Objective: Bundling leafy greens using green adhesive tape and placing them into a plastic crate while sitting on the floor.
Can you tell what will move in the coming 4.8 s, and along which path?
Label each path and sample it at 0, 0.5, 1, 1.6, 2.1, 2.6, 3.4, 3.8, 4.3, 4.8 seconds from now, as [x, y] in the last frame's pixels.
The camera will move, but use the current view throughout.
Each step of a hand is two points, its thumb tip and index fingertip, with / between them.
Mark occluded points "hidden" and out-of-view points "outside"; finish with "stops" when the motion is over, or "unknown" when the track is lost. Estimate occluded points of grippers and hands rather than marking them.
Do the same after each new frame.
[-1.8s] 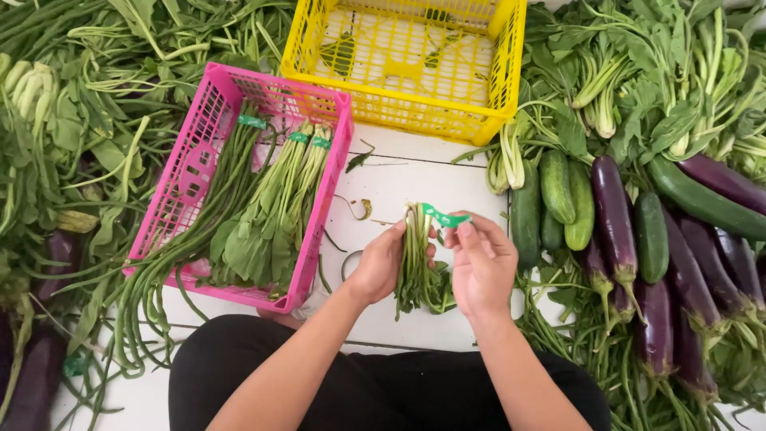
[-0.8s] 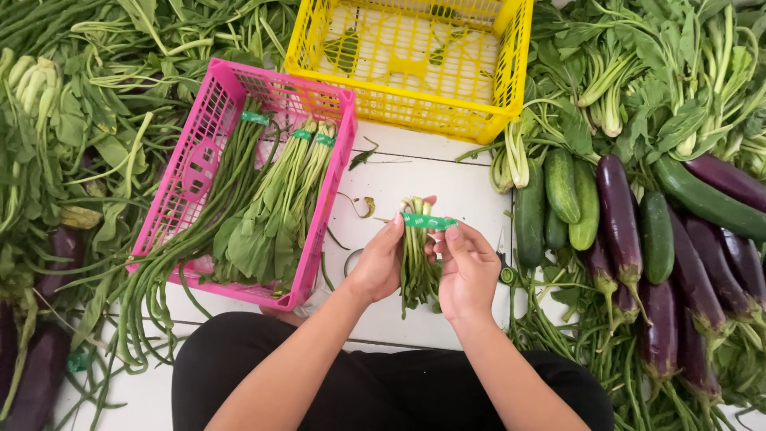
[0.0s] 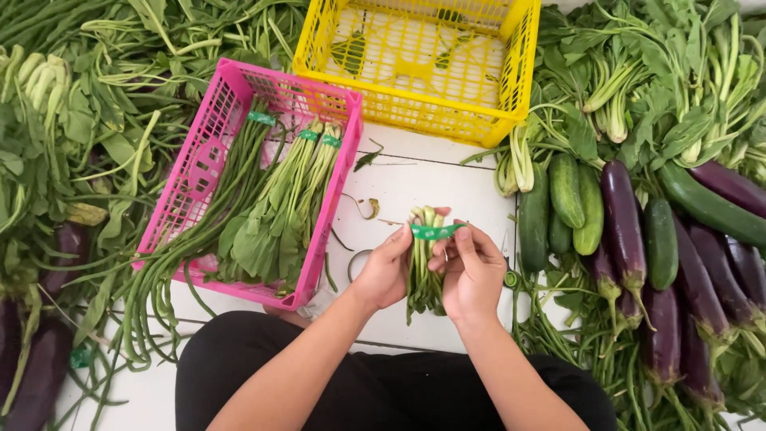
bundle of leafy greens: [425, 263] [421, 267] [425, 274] [424, 284] [435, 317] [425, 277] [434, 279] [419, 266] [447, 248] [458, 251]
strip of green tape: [434, 231] [424, 254] [422, 267] [417, 277] [426, 312] [420, 232] [431, 233] [415, 212] [478, 181] [502, 170]
left hand: [406, 218]/[446, 210] [415, 234]/[450, 206] [412, 247]/[453, 216] [415, 258]/[460, 222] [440, 282]/[481, 268] [407, 222]/[439, 224] [412, 223]/[429, 223] [397, 202]/[420, 198] [436, 229]/[452, 239] [447, 301]/[448, 292]
right hand: [464, 229]/[459, 220] [447, 239]/[444, 239] [441, 255]/[435, 255] [434, 266]/[435, 263] [443, 303]/[416, 251] [455, 242]/[429, 256] [431, 251]/[431, 215] [424, 266]/[415, 262] [457, 233]/[455, 217] [481, 220]/[477, 207]

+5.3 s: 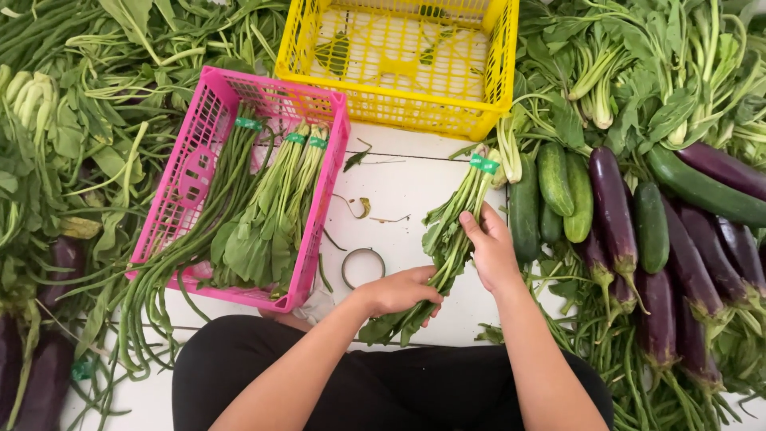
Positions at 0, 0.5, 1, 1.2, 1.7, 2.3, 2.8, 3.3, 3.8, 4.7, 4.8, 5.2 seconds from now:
bundle of leafy greens: [450, 243] [439, 241] [341, 210] [290, 191] [282, 184] [287, 183] [284, 183] [284, 196] [286, 202] [292, 205] stops
strip of green tape: [483, 164] [463, 168] [360, 134] [314, 117] [309, 123] [316, 130] [315, 121] [317, 124] [324, 126] stops
left hand: [437, 297]/[439, 294] [412, 297]/[417, 295] [338, 252]/[342, 256] [295, 230]/[298, 229] [289, 191]/[253, 197] [289, 194]/[280, 154] [295, 181]/[291, 159] [285, 213]/[270, 222] [272, 223]/[247, 241] [314, 205]/[308, 204] [341, 208]/[342, 202] [405, 257]/[409, 256]
right hand: [467, 215]/[464, 202] [454, 218]/[455, 203] [351, 186]/[356, 177] [305, 165]/[312, 162] [280, 150]/[299, 154] [292, 157]/[313, 144] [298, 174]/[316, 132] [299, 170]/[295, 169] [311, 168]/[306, 168] [327, 212]/[326, 182] [347, 213]/[348, 189] [423, 266]/[419, 249]

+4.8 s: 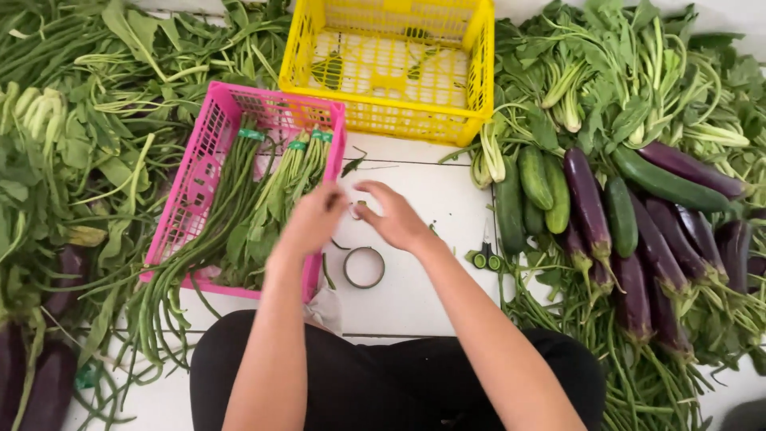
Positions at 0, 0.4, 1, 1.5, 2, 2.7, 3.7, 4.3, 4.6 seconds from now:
thick white-based leafy stalk: [571, 107] [571, 107] [571, 107] [571, 107] [571, 107] [571, 107] [598, 95] [593, 95] [581, 95]
left hand: [348, 203]/[348, 198] [408, 246]/[412, 245] [409, 242]/[409, 248] [407, 245]/[409, 247] stops
right hand: [355, 206]/[354, 185] [425, 253]/[420, 239] [431, 241]/[431, 242] [432, 240]/[430, 245] [433, 238]/[427, 241] [540, 128]/[544, 126] [617, 102]/[599, 112] [593, 119]/[605, 106] [573, 117]/[583, 116]

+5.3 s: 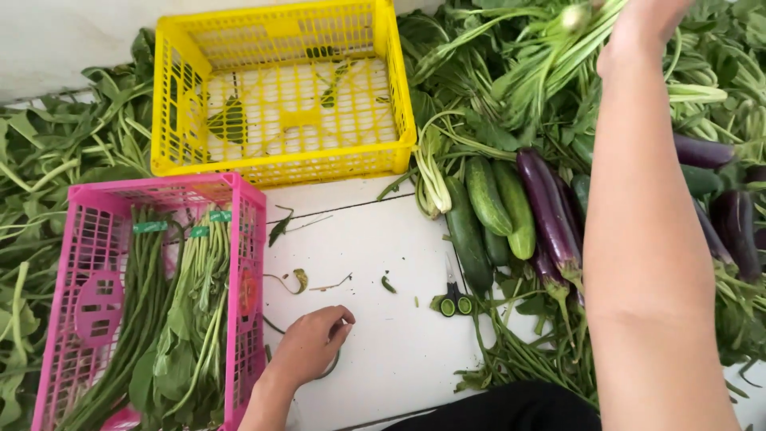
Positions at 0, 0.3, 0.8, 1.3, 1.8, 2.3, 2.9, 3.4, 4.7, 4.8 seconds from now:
thick white-based leafy stalk: [572, 54] [574, 59] [563, 38] [508, 195] [391, 307] [276, 403] [311, 391] [312, 404] [341, 337] [341, 340]
small curved leafy stalk: [553, 34] [519, 71] [489, 113] stops
left hand: [343, 329]/[348, 326] [343, 326]/[349, 324] [343, 329]/[349, 326] [344, 331]/[350, 326] [300, 296]/[342, 279] [213, 308]/[318, 276] [288, 331]/[333, 281] [283, 342]/[337, 284] [298, 317]/[343, 272] [297, 318]/[342, 273]
right hand: outside outside outside [522, 100]/[502, 103] [376, 261]/[386, 215] [287, 374]/[289, 335] [314, 342]/[305, 335] [326, 342]/[310, 340] [501, 150]/[505, 137] [506, 146]/[511, 136]

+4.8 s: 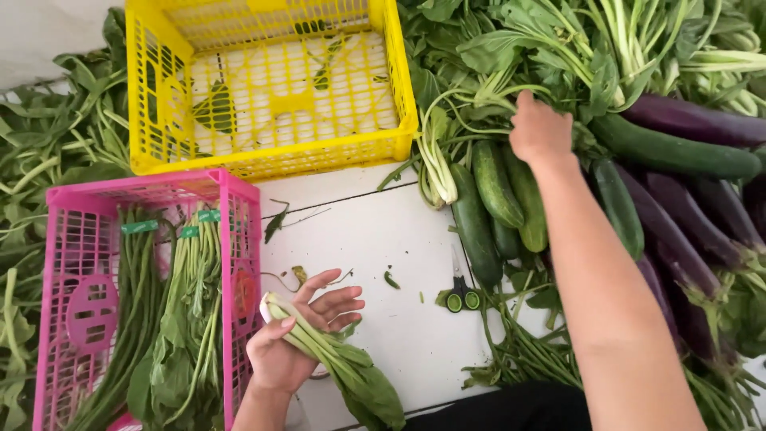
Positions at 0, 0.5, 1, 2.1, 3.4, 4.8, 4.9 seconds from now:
slender long leafy stalk: [620, 66] [620, 66] [620, 66] [620, 66] [609, 13] [614, 13] [577, 53]
thin leafy stalk: [493, 108] [513, 112] [496, 119] [465, 162] [456, 164] stops
left hand: [287, 326]/[337, 271] [290, 331]/[342, 276] [299, 333]/[347, 282] [308, 334]/[352, 283] [310, 324]/[353, 278] stops
right hand: [518, 121]/[524, 109] [549, 172]/[548, 154] [533, 145]/[537, 135] [520, 117]/[514, 136] [585, 82]/[597, 24] outside outside

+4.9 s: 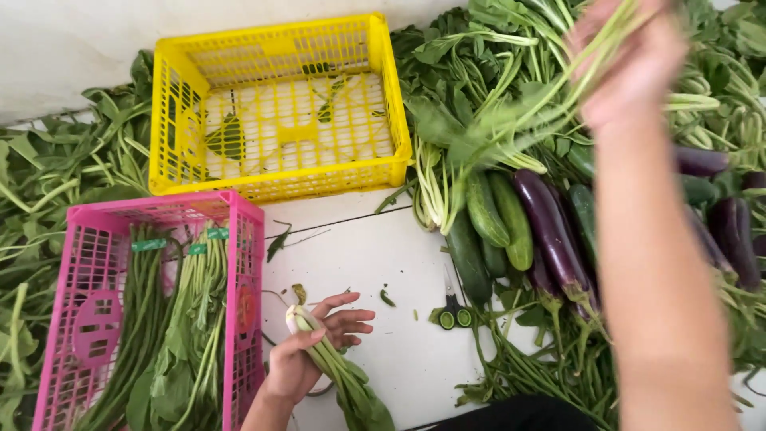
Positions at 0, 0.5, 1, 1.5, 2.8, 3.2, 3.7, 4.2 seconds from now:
thick white-based leafy stalk: [335, 365] [335, 365] [336, 377] [328, 399] [323, 372] [313, 390] stops
slender long leafy stalk: [545, 102] [473, 170] [421, 233] [334, 382] [303, 358] [310, 382] stops
left hand: [317, 338]/[355, 296] [319, 336]/[356, 296] [310, 335]/[348, 292] [285, 342]/[321, 304] [289, 327]/[293, 332] [290, 314]/[304, 312] [281, 311]/[312, 298] [270, 317]/[308, 302]
right hand: outside/[614, 12] [482, 133]/[464, 131] [405, 203]/[394, 191] [326, 362]/[325, 324] [342, 361]/[347, 351] [318, 402]/[340, 378] [361, 349]/[361, 322] [368, 340]/[363, 317]

